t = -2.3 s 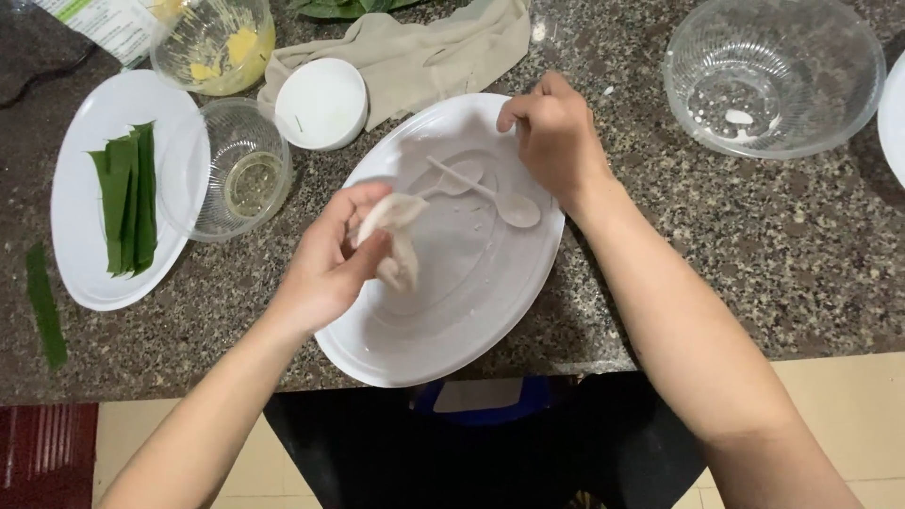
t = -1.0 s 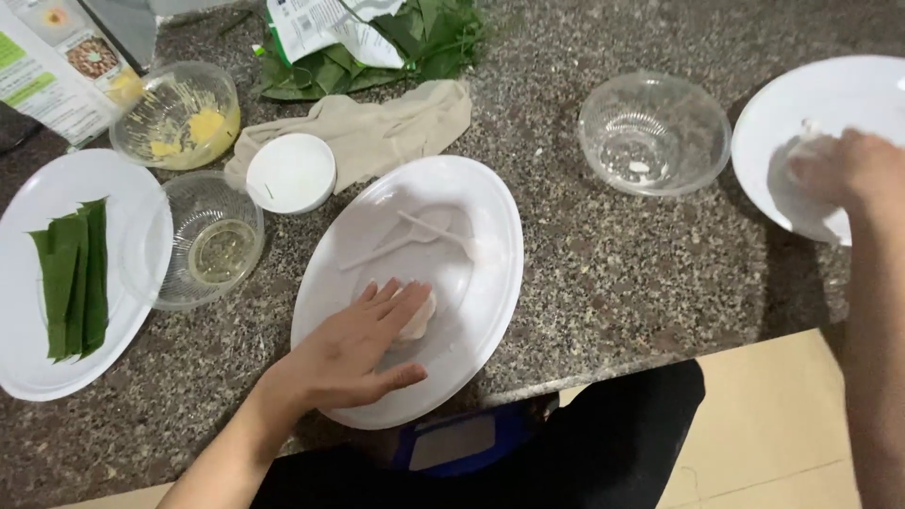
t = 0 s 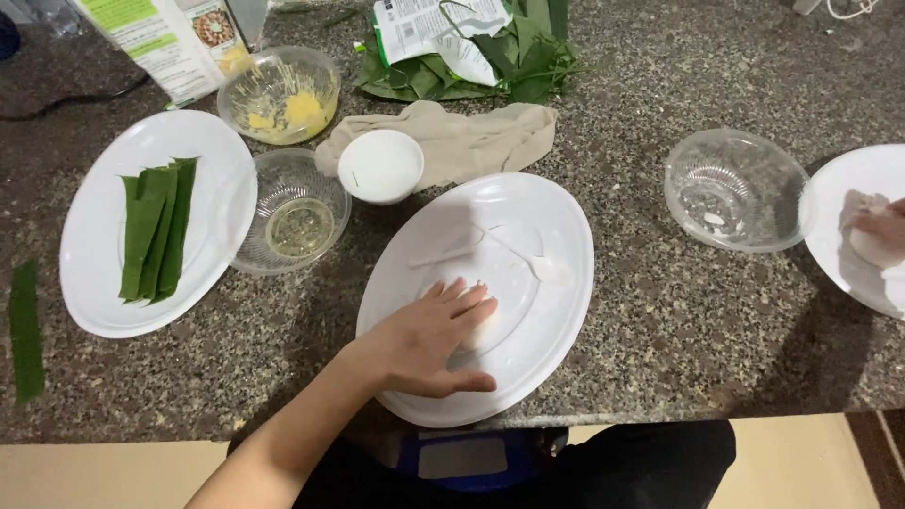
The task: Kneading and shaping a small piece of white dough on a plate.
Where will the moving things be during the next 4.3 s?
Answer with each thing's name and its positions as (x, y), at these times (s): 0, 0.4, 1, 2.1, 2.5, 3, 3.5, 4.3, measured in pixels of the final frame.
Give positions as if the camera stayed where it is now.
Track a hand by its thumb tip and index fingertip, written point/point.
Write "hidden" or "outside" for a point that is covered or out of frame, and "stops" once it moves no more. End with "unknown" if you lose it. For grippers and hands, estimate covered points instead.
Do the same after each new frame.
white dough piece: (470, 324) (471, 332) (460, 338) (460, 338) (454, 334) (459, 328) (462, 336) (469, 333)
small torn lump of white dough: outside outside (751, 162) (469, 276) (627, 230) hidden hidden hidden
left hand: (500, 389)/(494, 306) (499, 386)/(496, 314) (535, 300)/(522, 248) (464, 273)/(462, 264) (443, 309)/(455, 294) (478, 374)/(462, 327) (493, 390)/(470, 324) (482, 370)/(474, 319)

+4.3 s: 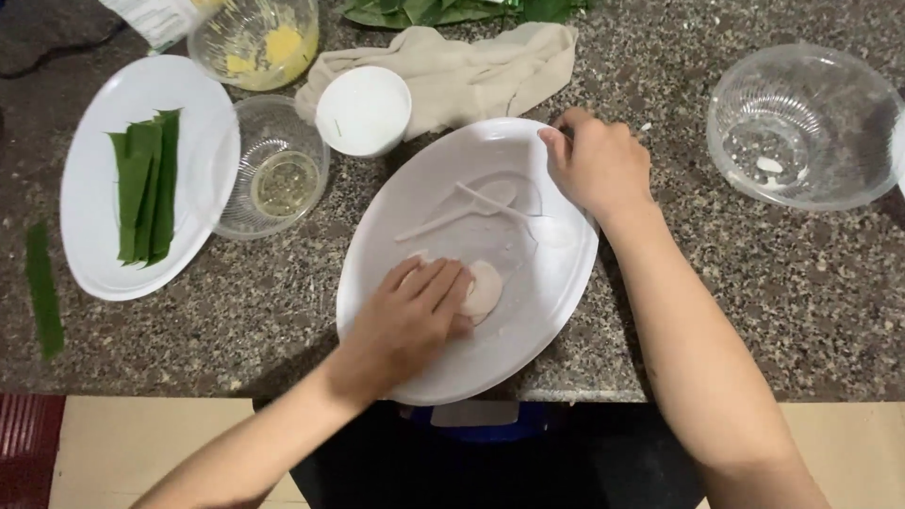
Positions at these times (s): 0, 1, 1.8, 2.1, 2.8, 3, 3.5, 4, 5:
white dough piece: (467, 290) (441, 298) (437, 289) (440, 295) (455, 295) (447, 297) (428, 317) (438, 318) (446, 301)
left hand: (479, 330)/(472, 274) (463, 313)/(461, 301) (468, 315)/(421, 263) (461, 307)/(426, 265) (481, 322)/(456, 296) (491, 303)/(461, 254) (453, 333)/(452, 311) (441, 338)/(437, 337) (439, 310)/(414, 274)

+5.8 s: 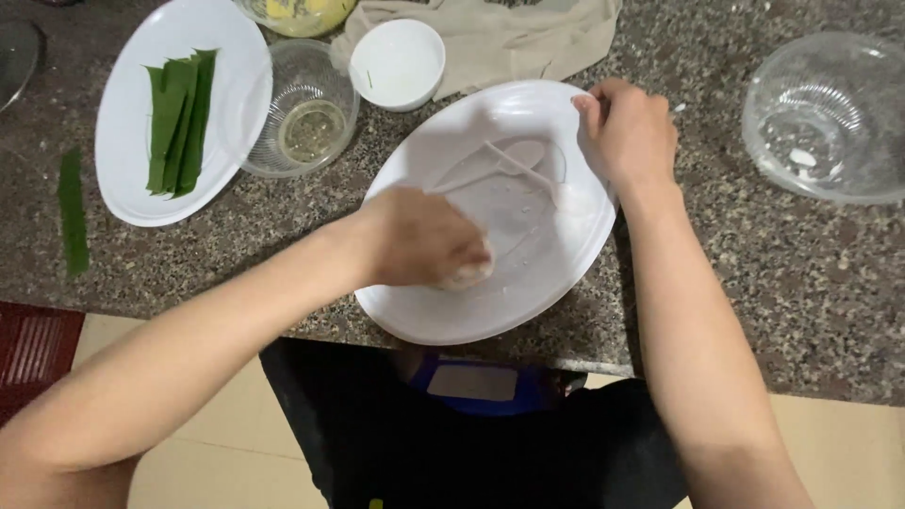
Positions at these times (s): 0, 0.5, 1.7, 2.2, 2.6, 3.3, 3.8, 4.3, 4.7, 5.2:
white dough piece: (468, 269) (474, 268) (477, 266) (462, 264) (462, 264) (459, 260) (457, 256) (462, 267) (430, 246) (423, 247)
left hand: (494, 267)/(458, 276) (482, 307)/(477, 255) (468, 245)/(456, 252) (504, 221)/(493, 213) (472, 214)/(482, 214) (446, 306)/(452, 254) (450, 298)/(425, 262) (478, 316)/(448, 251) (504, 305)/(527, 282) (534, 274)/(529, 265)

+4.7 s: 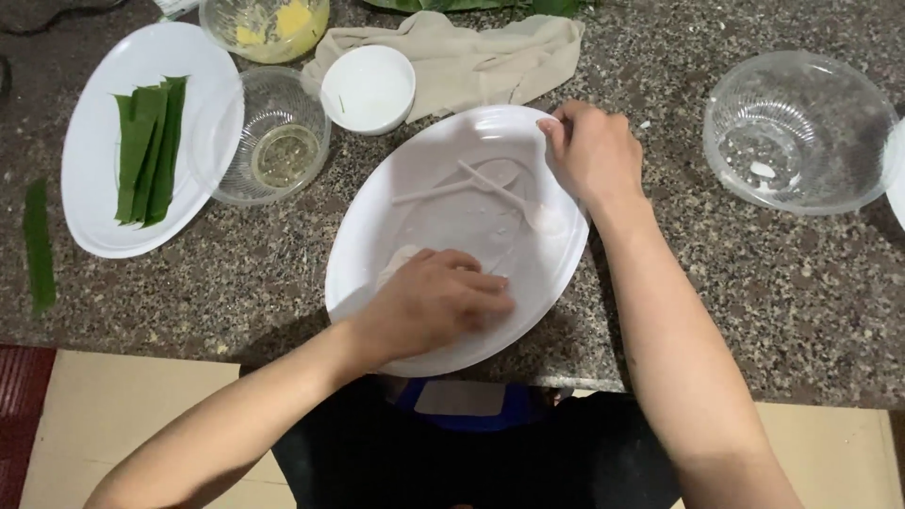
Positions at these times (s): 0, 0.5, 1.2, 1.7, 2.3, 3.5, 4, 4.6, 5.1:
white dough piece: (410, 269) (403, 270) (446, 303) (441, 303) (431, 297) (429, 291) (445, 286) (446, 290) (439, 296)
left hand: (485, 325)/(508, 301) (514, 293)/(509, 284) (504, 248)/(503, 231) (503, 272)/(468, 277) (411, 347)/(431, 265) (399, 312)/(401, 274) (466, 365)/(467, 299) (453, 322)/(439, 261) (422, 331)/(422, 263)

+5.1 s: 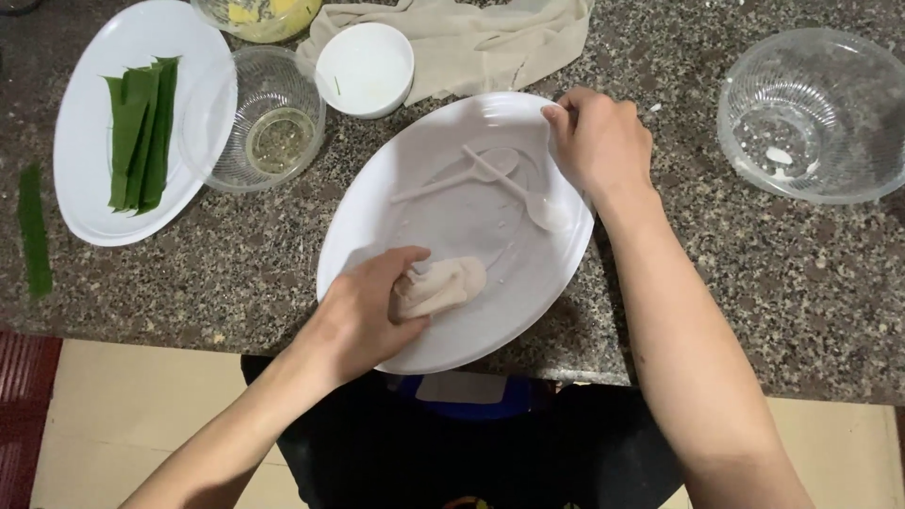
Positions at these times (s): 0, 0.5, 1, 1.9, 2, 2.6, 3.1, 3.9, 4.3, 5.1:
white dough piece: (440, 286) (455, 273) (456, 254) hidden hidden (412, 284) (423, 279) (418, 293) (411, 284) (398, 267)
left hand: (423, 322)/(422, 252) (450, 278)/(447, 242) (521, 366)/(517, 263) (469, 312)/(439, 290) (448, 307)/(438, 284) (420, 304)/(416, 230) (432, 295)/(435, 265) (446, 324)/(461, 256) (436, 297)/(437, 276) (464, 323)/(463, 293)

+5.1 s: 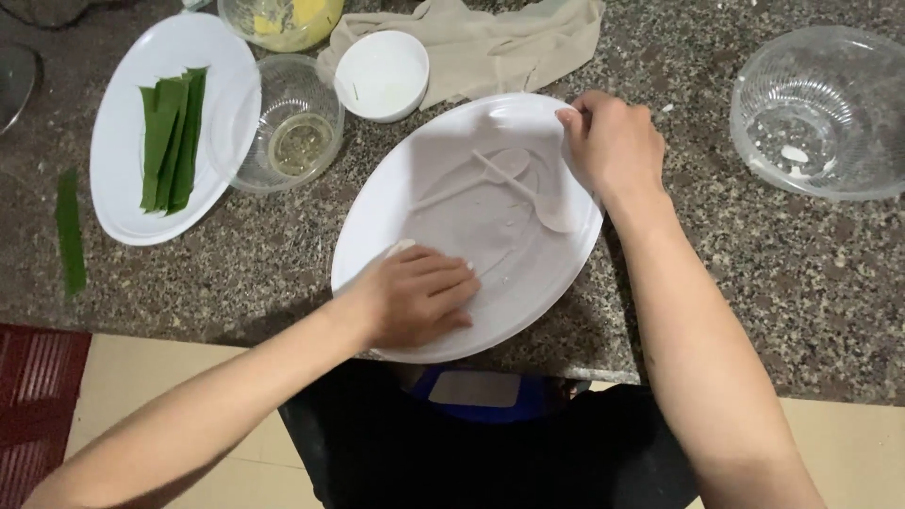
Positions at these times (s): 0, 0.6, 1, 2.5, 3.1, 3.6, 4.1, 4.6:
white dough piece: (410, 260) (393, 270) (396, 274) (410, 308) (357, 306) (361, 299) (370, 303) (365, 317)
left hand: (474, 314)/(474, 285) (422, 325)/(417, 288) (419, 310)/(410, 235) (407, 336)/(425, 288) (371, 315)/(392, 310) (367, 336)/(374, 313) (376, 341)/(390, 258) (378, 349)/(369, 306)
right hand: (566, 108)/(573, 130) (560, 112)/(569, 137) (558, 113)/(566, 123) (548, 119)/(556, 128) (551, 114)/(557, 135) (554, 115)/(560, 134) (550, 112)/(560, 135) (546, 114)/(551, 135)

